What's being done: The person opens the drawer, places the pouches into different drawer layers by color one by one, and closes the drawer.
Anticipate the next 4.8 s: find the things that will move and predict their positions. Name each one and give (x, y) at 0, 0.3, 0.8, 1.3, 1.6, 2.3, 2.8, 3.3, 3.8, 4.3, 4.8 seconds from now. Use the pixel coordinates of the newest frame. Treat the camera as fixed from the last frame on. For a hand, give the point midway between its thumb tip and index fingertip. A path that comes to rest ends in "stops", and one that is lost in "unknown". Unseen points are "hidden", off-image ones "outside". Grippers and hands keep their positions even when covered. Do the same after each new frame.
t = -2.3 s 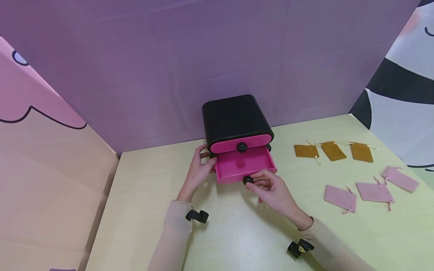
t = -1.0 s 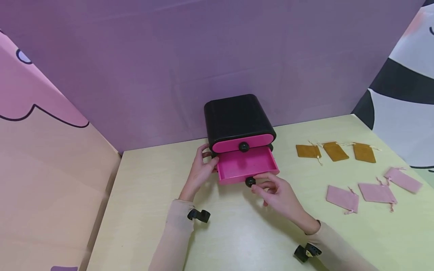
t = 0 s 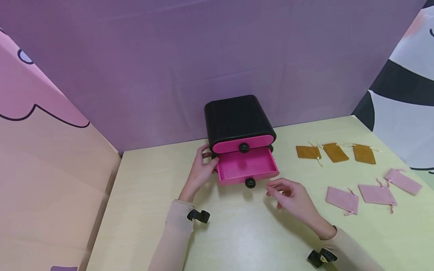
right hand: (274, 186) (276, 187) (282, 190) (284, 193) (286, 195) (292, 196) (299, 195) (307, 192) (321, 188) (327, 194) (335, 194)

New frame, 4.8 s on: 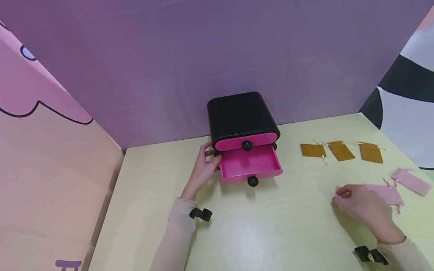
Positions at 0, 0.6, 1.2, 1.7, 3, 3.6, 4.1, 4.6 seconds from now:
pink drawstring pouch: (344, 193) (340, 193) (338, 192) (337, 187) (316, 174) (298, 166) (292, 162) (279, 159)
right hand: (339, 193) (337, 194) (336, 196) (333, 190) (324, 171) (309, 162) (300, 159) (290, 156)

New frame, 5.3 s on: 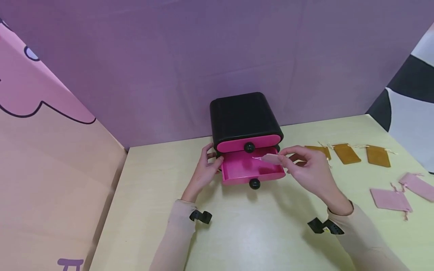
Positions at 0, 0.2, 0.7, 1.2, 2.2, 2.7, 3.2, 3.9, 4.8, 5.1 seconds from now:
pink drawstring pouch: (272, 159) (269, 159) (261, 161) (256, 160) (258, 156) (255, 161) stops
right hand: (285, 156) (281, 157) (276, 160) (271, 160) (268, 162) (269, 162) (273, 161) (278, 161) (284, 166) (286, 168)

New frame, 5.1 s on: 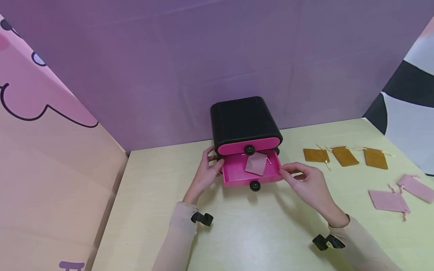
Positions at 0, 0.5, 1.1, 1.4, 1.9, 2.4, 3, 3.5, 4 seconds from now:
right hand: (285, 169) (291, 172) (297, 177) (306, 178) (311, 180) (318, 183) (328, 182) (340, 185) (349, 184)

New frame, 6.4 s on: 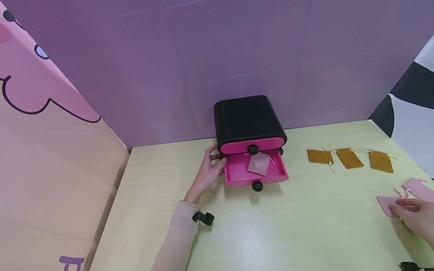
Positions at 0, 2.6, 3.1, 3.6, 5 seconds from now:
pink drawstring pouch: hidden hidden hidden (383, 199) (364, 187)

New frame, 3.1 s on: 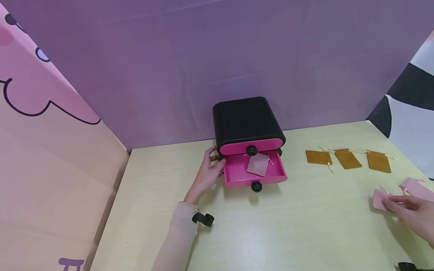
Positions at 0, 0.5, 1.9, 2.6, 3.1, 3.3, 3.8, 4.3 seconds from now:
pink drawstring pouch: hidden (380, 198) (362, 187) (349, 184) (344, 183) (341, 182) (336, 180) (328, 178)

